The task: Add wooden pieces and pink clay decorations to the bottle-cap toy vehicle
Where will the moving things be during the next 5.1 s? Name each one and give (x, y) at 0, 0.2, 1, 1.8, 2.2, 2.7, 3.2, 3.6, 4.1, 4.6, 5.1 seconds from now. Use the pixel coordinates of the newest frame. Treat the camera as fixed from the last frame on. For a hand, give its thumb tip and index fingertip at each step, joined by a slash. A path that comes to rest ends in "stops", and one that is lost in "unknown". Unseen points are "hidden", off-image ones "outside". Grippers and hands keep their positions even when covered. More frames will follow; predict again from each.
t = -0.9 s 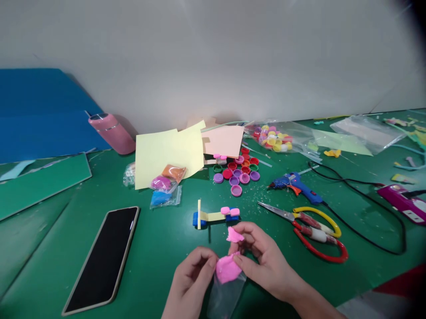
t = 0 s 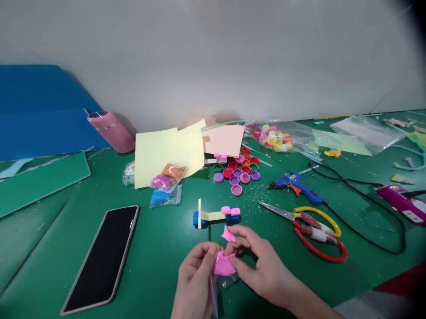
clear bag of pink clay: (224, 268) (224, 268) (219, 270) (221, 269) (223, 267) (223, 265) (224, 269) (224, 270) (225, 253) (226, 253) (228, 259)
small piece of pink clay: (229, 235) (233, 229) (239, 234) (236, 243) (233, 241) (231, 248) (237, 235) (255, 236) (258, 246) (253, 247) (255, 254)
left hand: (221, 245)/(220, 253) (223, 247)/(221, 252) (227, 253)/(220, 255) (223, 251)/(223, 250) (228, 254)/(224, 243) (233, 260)/(226, 240) (234, 265)/(228, 243) (226, 261)/(225, 242) (226, 253)/(222, 233) (227, 256)/(219, 235) (221, 253)/(229, 257)
right hand: (233, 260)/(227, 231) (234, 255)/(231, 225) (248, 230)/(239, 234) (240, 239)/(234, 238) (237, 243)/(226, 247) (230, 253)/(229, 250) (242, 238)/(238, 233) (254, 240)/(252, 239) (255, 244)/(255, 240) (233, 246)/(235, 252) (237, 255)/(231, 258)

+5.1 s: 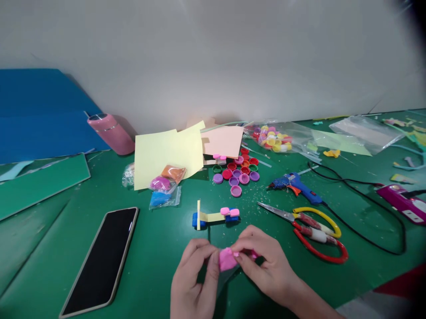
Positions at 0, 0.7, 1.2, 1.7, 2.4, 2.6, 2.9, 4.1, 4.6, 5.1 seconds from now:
clear bag of pink clay: (227, 261) (224, 265) (226, 270) (222, 258) (220, 250) (222, 252) (219, 252) (206, 305) (205, 297) (188, 270)
small piece of pink clay: (254, 255) (251, 255) (247, 259) (251, 264) (254, 268) (254, 255) (251, 255) (239, 276) (236, 268) (231, 266)
left hand: (219, 254)/(228, 258) (221, 251)/(221, 271) (218, 250)/(220, 249) (222, 273)/(228, 281) (225, 267)/(230, 265) (229, 270)/(239, 273) (230, 269)/(235, 277) unknown
right hand: (236, 256)/(230, 259) (232, 257)/(233, 259) (230, 260)/(229, 266) (234, 266)/(231, 272) (233, 268)/(230, 272) (233, 260)/(236, 253) (233, 261)/(231, 253) (224, 302)/(218, 299) (211, 280)/(216, 286) (205, 277)/(211, 284)

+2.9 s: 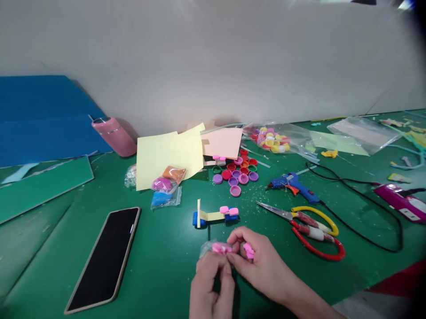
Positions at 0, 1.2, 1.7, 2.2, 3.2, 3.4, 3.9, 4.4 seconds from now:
clear bag of pink clay: (218, 249) (206, 299) (205, 291) (189, 267) (167, 234) stops
small piece of pink clay: (249, 252) (237, 271) (234, 263) (230, 262) (252, 223) (250, 219) (234, 205) (252, 235)
right hand: (232, 257)/(230, 250) (223, 296)/(218, 293) (210, 274)/(216, 281) (205, 272)/(211, 279) (243, 219)/(237, 209) (242, 214)/(235, 205) (227, 199)/(223, 191) (249, 220)/(243, 215)

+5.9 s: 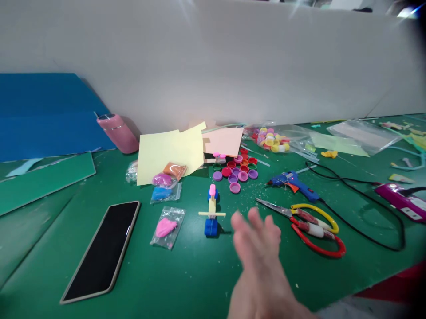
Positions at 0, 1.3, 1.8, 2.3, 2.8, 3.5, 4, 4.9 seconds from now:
small piece of pink clay: hidden hidden hidden (225, 257) (228, 252) (228, 248) (226, 245) (224, 240)
right hand: (232, 282)/(235, 236) (230, 279)/(233, 219) (229, 272)/(233, 215) (242, 247)/(235, 231) (231, 261)/(229, 247) (228, 252)/(220, 240) (228, 246)/(218, 238) (234, 240)/(230, 232)

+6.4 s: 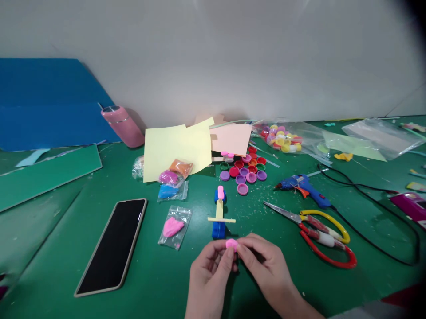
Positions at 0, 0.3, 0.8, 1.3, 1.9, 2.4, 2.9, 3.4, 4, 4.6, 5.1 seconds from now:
small piece of pink clay: (232, 245) (231, 249) (236, 258) (238, 257) (232, 258) (231, 255) (236, 258) (234, 252) (236, 260) (236, 263) (239, 259)
left hand: (237, 246)/(237, 247) (235, 247)/(234, 255) (232, 253)/(239, 267) (236, 253)/(243, 271) (239, 255)/(244, 259) (238, 253)/(245, 265) (239, 255)/(250, 259) (237, 253)/(244, 252) (244, 254)/(252, 260) (246, 257)/(253, 261) (242, 257)/(248, 251)
right hand: (237, 248)/(229, 252) (236, 262)/(231, 236) (239, 268)/(227, 255) (238, 265)/(228, 250) (240, 274)/(228, 245) (237, 257)/(228, 252) (239, 248)/(232, 256) (236, 265)/(225, 243) (237, 272)/(224, 256) (238, 271)/(229, 266) (239, 270)/(226, 259)

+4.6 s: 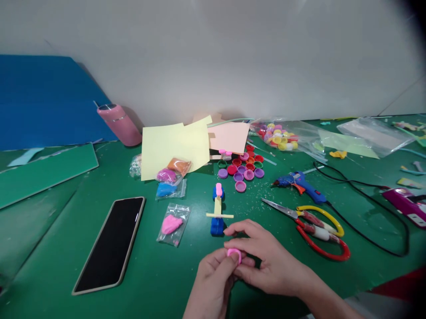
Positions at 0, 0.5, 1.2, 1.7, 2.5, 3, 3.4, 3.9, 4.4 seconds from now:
small piece of pink clay: (234, 256) (236, 253) (239, 260) (238, 255) (241, 251) (238, 248) (236, 245) stops
left hand: (244, 250)/(250, 255) (240, 250)/(246, 245) (249, 256)/(246, 270) (245, 250)/(244, 264) (248, 247)/(253, 248) (245, 246)/(251, 262) (246, 245)/(249, 243) (241, 246)/(242, 243) (240, 249)/(246, 242)
right hand: (236, 265)/(227, 260) (237, 264)/(224, 253) (242, 274)/(231, 258) (235, 270)/(233, 249) (237, 262)/(234, 246) (246, 253)/(237, 245) (245, 245)/(238, 242) (244, 248)/(234, 240) (242, 246)/(236, 243)

